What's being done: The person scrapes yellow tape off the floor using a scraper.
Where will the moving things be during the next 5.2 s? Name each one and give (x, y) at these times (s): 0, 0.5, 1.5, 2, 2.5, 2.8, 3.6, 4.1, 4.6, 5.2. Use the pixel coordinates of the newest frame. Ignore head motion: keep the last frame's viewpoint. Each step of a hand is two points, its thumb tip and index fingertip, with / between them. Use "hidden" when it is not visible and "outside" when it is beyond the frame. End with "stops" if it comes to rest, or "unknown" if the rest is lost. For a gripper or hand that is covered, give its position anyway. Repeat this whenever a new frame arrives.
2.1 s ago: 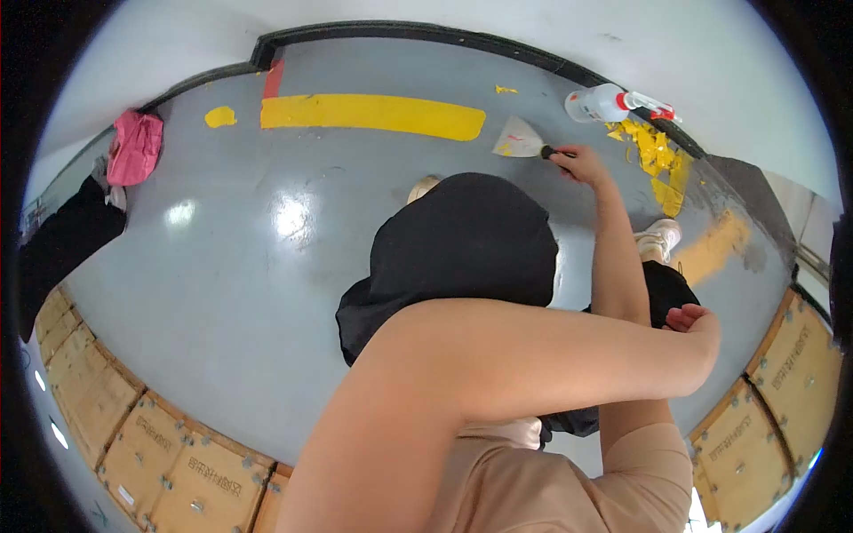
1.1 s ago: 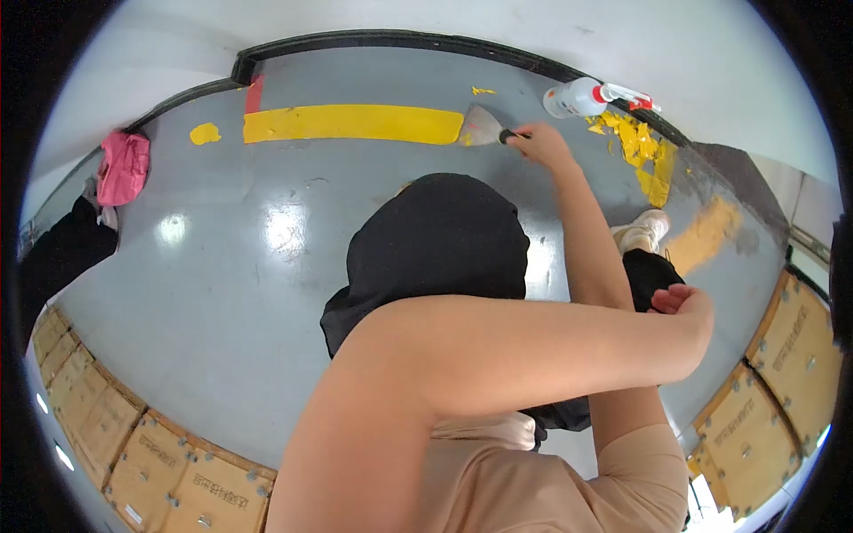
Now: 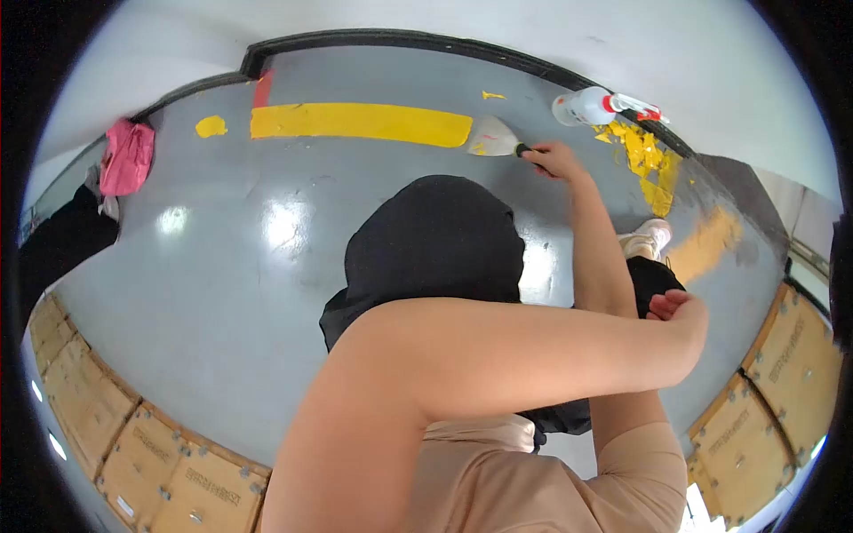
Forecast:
metal scraper with black handle: (507, 144) (514, 136) (498, 137) (500, 122) (500, 128) (540, 159) (489, 167) (464, 159) stops
right hand: (526, 153)/(532, 160) (531, 145)/(539, 149) (518, 145)/(527, 143) (517, 130)/(530, 127) (518, 139)/(525, 134) (558, 174)/(560, 170) (501, 187)/(508, 200) (467, 192)/(468, 209) (475, 175)/(466, 197) (465, 181)/(458, 199)

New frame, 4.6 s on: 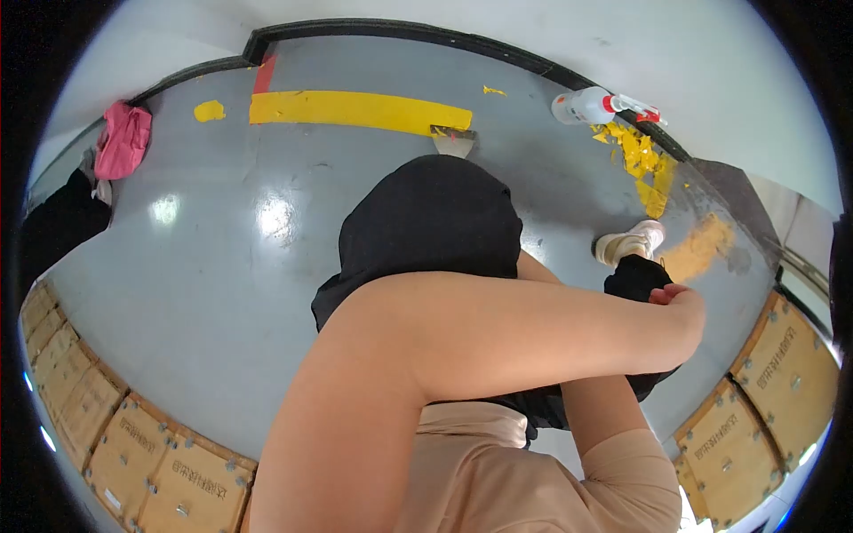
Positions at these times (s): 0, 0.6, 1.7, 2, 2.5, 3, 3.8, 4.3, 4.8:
metal scraper with black handle: (454, 149) (460, 150) (473, 149) (454, 148) (460, 158) (444, 152) (521, 143) (510, 133) (505, 125)
left hand: (644, 344)/(649, 325) (642, 341)/(644, 322) (647, 339)/(649, 322) (637, 343)/(640, 325) (638, 338)/(642, 319) (637, 339)/(640, 320) (645, 324)/(651, 313) (657, 316)/(663, 308) (663, 316)/(669, 308)
right hand: (473, 168)/(463, 190) (463, 173)/(454, 192) (463, 164)/(454, 184) (455, 166)/(448, 185) (452, 173)/(449, 187) (442, 178)/(436, 199) (536, 153)/(542, 163) (527, 140)/(539, 147) (523, 133)/(538, 136)

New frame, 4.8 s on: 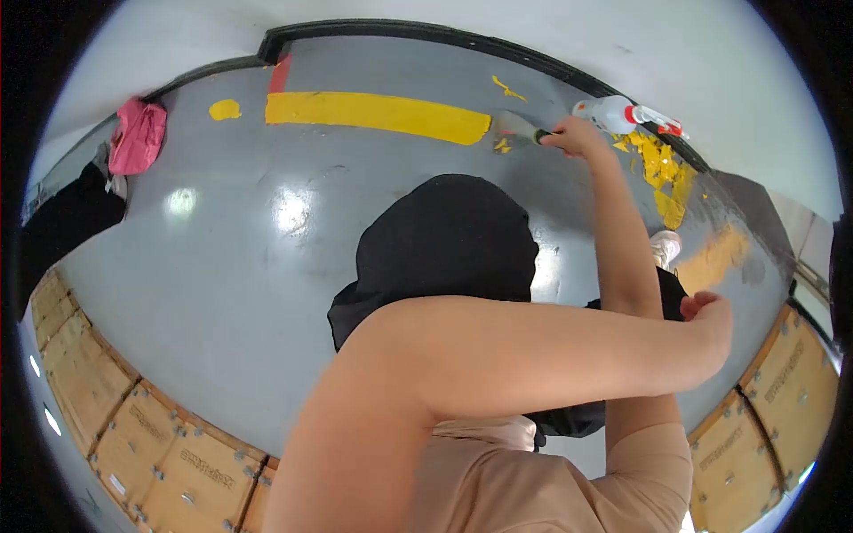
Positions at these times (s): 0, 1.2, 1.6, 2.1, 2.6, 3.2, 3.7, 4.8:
metal scraper with black handle: (525, 132) (476, 160) (475, 158) (473, 164) (474, 161) (485, 173) (543, 154) (526, 135)
left hand: (674, 337)/(680, 328) (659, 340)/(668, 330) (662, 340)/(671, 329) (658, 337)/(667, 327) (659, 343)/(667, 331) (649, 335)/(658, 323) (663, 341)/(670, 329) (667, 327)/(674, 315)
right hand: (543, 141)/(558, 144) (468, 178)/(461, 195) (467, 180)/(463, 191) (462, 181)/(456, 198) (465, 178)/(460, 191) (474, 199)/(475, 203) (554, 164)/(558, 160) (543, 141)/(549, 142)

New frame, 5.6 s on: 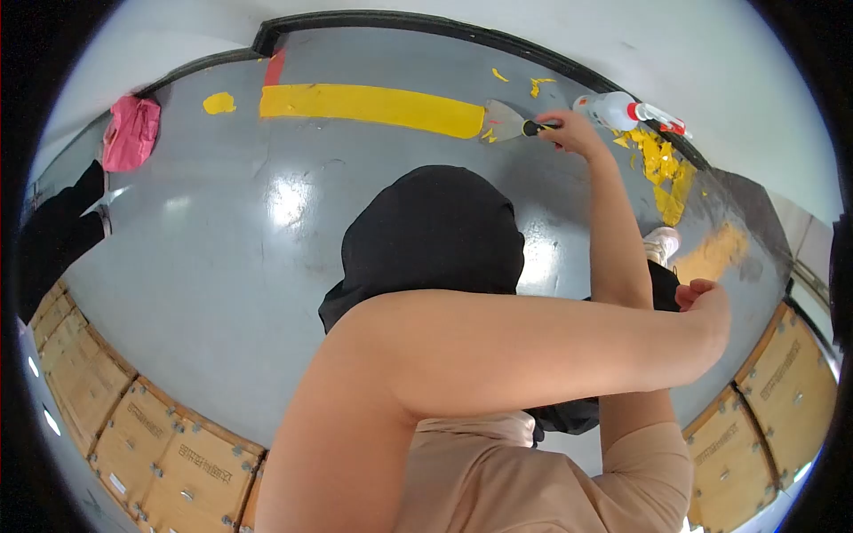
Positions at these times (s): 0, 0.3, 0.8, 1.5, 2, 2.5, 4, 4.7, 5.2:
metal scraper with black handle: (517, 125) (531, 134) (512, 143) (489, 175) (481, 176) (480, 164) (463, 165) (474, 158) (516, 127)
left hand: (645, 327)/(652, 313) (648, 329)/(655, 316) (663, 344)/(668, 330) (650, 348)/(656, 332) (646, 357)/(659, 335) (646, 352)/(659, 332) (650, 347)/(659, 327) (646, 349)/(655, 327) (643, 343)/(651, 322)
right hand: (542, 135)/(541, 125) (556, 147)/(553, 136) (530, 159)/(531, 150) (493, 207)/(499, 207) (480, 197)/(480, 209) (480, 189)/(480, 202) (447, 182)/(445, 195) (468, 179)/(464, 198) (504, 145)/(495, 160)

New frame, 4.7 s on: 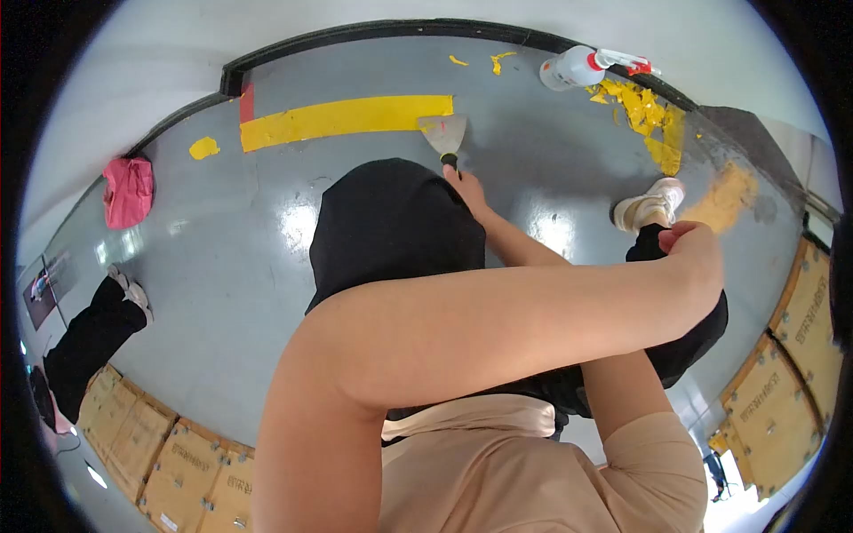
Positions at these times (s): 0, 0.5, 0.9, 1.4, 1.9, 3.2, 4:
metal scraper with black handle: (446, 147) (481, 107) (449, 159) (457, 159) (478, 152) (473, 117) (459, 151)
left hand: (653, 307)/(661, 281) (650, 301)/(656, 276) (656, 304)/(663, 276) (654, 309)/(663, 276) (650, 306)/(662, 277) (669, 281)/(674, 270) unknown
right hand: (445, 168)/(446, 188) (474, 127)/(469, 144) (446, 181)/(448, 197) (455, 183)/(462, 200) (478, 170)/(478, 190) (473, 150)/(488, 166) (461, 162)/(474, 176)

